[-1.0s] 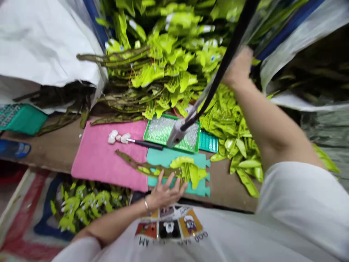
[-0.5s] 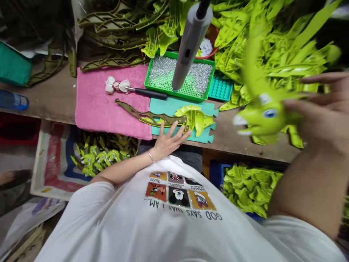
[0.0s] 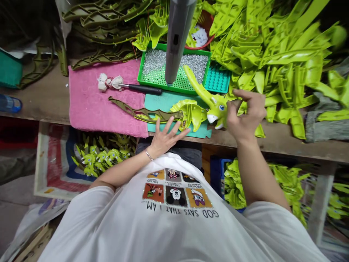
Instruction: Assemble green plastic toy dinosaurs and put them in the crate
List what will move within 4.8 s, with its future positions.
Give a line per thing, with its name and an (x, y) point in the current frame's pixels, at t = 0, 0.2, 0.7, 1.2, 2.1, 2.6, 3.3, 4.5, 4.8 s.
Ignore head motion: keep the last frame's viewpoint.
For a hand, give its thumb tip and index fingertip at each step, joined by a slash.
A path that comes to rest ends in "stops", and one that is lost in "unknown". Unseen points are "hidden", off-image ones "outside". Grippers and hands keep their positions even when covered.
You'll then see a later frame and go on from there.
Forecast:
green dinosaur head shell with eye: (216, 106) (215, 105) (217, 108) (217, 108) (217, 108) (217, 108) (205, 119) (186, 113) (185, 113)
olive lattice limb with green half shell: (150, 115) (150, 115) (150, 116) (150, 116) (150, 116) (150, 116) (139, 114) stops
left hand: (175, 137)/(189, 131) (175, 139)/(185, 132) (179, 143)/(182, 133) (180, 143)/(184, 130) (179, 143)/(182, 129) (176, 140)/(182, 128) (174, 137)/(181, 128) (170, 140)/(176, 133) (168, 129)/(171, 118)
right hand: (226, 105)/(227, 98) (220, 121)/(222, 111) (191, 135)/(187, 134) (189, 135)/(182, 131) (224, 130)/(229, 116) (223, 130)/(229, 117) (225, 129)/(226, 121) (207, 118)/(205, 115) (207, 117)/(203, 113)

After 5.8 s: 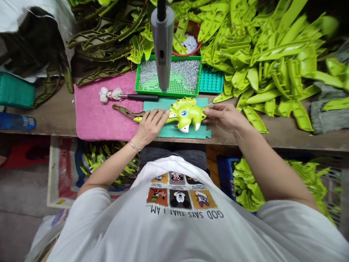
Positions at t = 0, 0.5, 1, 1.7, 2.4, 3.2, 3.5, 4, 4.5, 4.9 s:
green dinosaur head shell with eye: (183, 114) (183, 106) (187, 106) (181, 121) (172, 122) (175, 122) (176, 121) (176, 121) (170, 121) (170, 121)
olive lattice limb with green half shell: (133, 114) (125, 110) (139, 107) (126, 115) (123, 115) (124, 118) stops
olive lattice limb: hidden hidden hidden hidden hidden hidden hidden outside (226, 96) (266, 109)
left hand: (162, 122)/(168, 113) (163, 117)/(165, 106) (138, 111)/(140, 102) (158, 131)/(155, 110) (176, 142)/(169, 102) (175, 138)/(176, 107) (175, 138)/(176, 108) (177, 140)/(176, 108) (211, 123)/(207, 107) (225, 138)/(228, 126)
right hand: (200, 111)/(202, 112) (189, 120)/(189, 115) (141, 110)/(141, 106) (193, 112)/(194, 107) (189, 118)/(189, 118) outside outside outside (230, 138)/(242, 141) (205, 143)/(210, 140)

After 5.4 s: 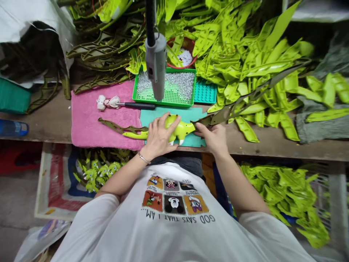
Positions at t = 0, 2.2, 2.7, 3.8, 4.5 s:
green dinosaur head shell with eye: (173, 127) (152, 121) (148, 123) (142, 128) (136, 125)
olive lattice limb with green half shell: (123, 130) (99, 100) (96, 98) (104, 104) (103, 110)
olive lattice limb: (243, 102) (205, 124) (204, 129) (192, 135) (205, 128)
left hand: (175, 142)/(179, 118) (163, 135)/(156, 123) (161, 136)/(157, 125) (168, 152)/(173, 152) (172, 139)/(177, 129)
right hand: (195, 123)/(197, 124) (318, 63)/(329, 47) (176, 138)/(167, 131) (167, 137)/(167, 135) (225, 125)/(226, 124)

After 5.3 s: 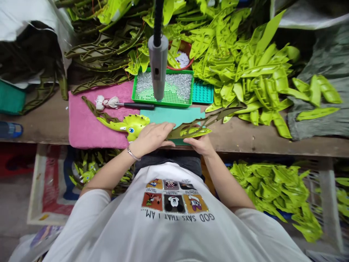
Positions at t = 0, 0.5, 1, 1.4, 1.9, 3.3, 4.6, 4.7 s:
green dinosaur head shell with eye: (132, 127) (132, 127) (130, 124) (130, 124) (127, 122) stops
olive lattice limb with green half shell: (98, 114) (97, 114) (96, 111) (96, 111) (94, 113) (94, 112) (93, 108) (92, 108)
olive lattice limb: (201, 123) (199, 124) (199, 122) (193, 122) (188, 124) (190, 119) stops
green curved backing shell: (196, 132) (188, 131) (189, 128) (185, 128) (183, 129) hidden hidden hidden
left hand: (173, 144)/(172, 128) (169, 141)/(171, 128) (165, 138)/(168, 127) (169, 141)/(166, 130) (175, 125)/(171, 133) (173, 138)/(170, 134) (173, 139)/(172, 131) (170, 139)/(172, 126)
right hand: (181, 139)/(184, 130) (178, 140)/(182, 132) (185, 135)/(187, 133) (209, 110)/(204, 107) unknown

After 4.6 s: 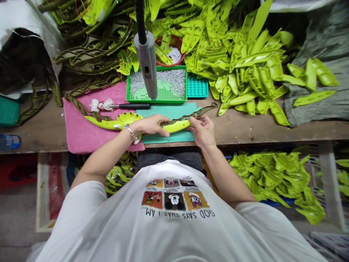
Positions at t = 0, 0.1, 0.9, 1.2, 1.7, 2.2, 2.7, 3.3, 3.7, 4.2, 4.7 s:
green dinosaur head shell with eye: (124, 121) (125, 122) (118, 117) (120, 109) (118, 108) (121, 102) (119, 112) (130, 132) (142, 128) (138, 130) (138, 130)
olive lattice limb with green half shell: (87, 113) (86, 113) (83, 110) (81, 104) (81, 103) (82, 99) (80, 108) (83, 123) (94, 122) stops
olive lattice limb: (187, 117) (186, 117) (197, 124) (202, 123) (163, 113) (182, 115) (195, 119) (172, 128) (177, 123) (174, 119) (174, 119)
green curved cover shell: (177, 127) (176, 127) hidden hidden hidden (187, 116) (180, 122) (172, 130) (171, 127) (163, 127) (163, 127)
left hand: (170, 136)/(169, 129) (168, 137)/(169, 124) (163, 124)/(168, 105) (166, 116)/(169, 104) (188, 116)/(185, 115) (171, 111)/(175, 103) (163, 116)/(167, 102) (147, 150)/(132, 117) (158, 148)/(149, 119) (137, 118)/(138, 113) (157, 114)/(161, 112)
right hand: (189, 118)/(197, 118) (189, 117)/(198, 117) (165, 124)/(162, 118) (166, 118)/(164, 114) (189, 119)/(190, 115) (188, 120)/(190, 115) (165, 118)/(162, 115) (165, 137)/(158, 130) (179, 129)/(173, 123) (174, 90)/(171, 89) (164, 112)/(162, 112)

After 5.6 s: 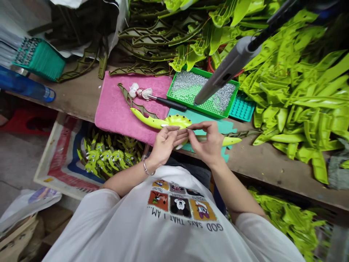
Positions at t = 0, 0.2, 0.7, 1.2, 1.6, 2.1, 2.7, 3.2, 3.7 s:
left hand: (181, 129)/(177, 129) (164, 125)/(162, 127) (159, 127)/(162, 124) (165, 127)/(168, 126) (168, 105)/(173, 103) (184, 83)/(186, 88) (182, 82)/(186, 89) (184, 81)/(188, 88) (179, 81)/(184, 77)
right hand: (189, 130)/(193, 128) (188, 127)/(190, 125) (190, 129)/(190, 129) (205, 123)/(204, 120) (214, 100)/(213, 95) (213, 100)/(213, 95) (212, 121)/(216, 120) (171, 143)/(170, 146) (206, 119)/(202, 116)

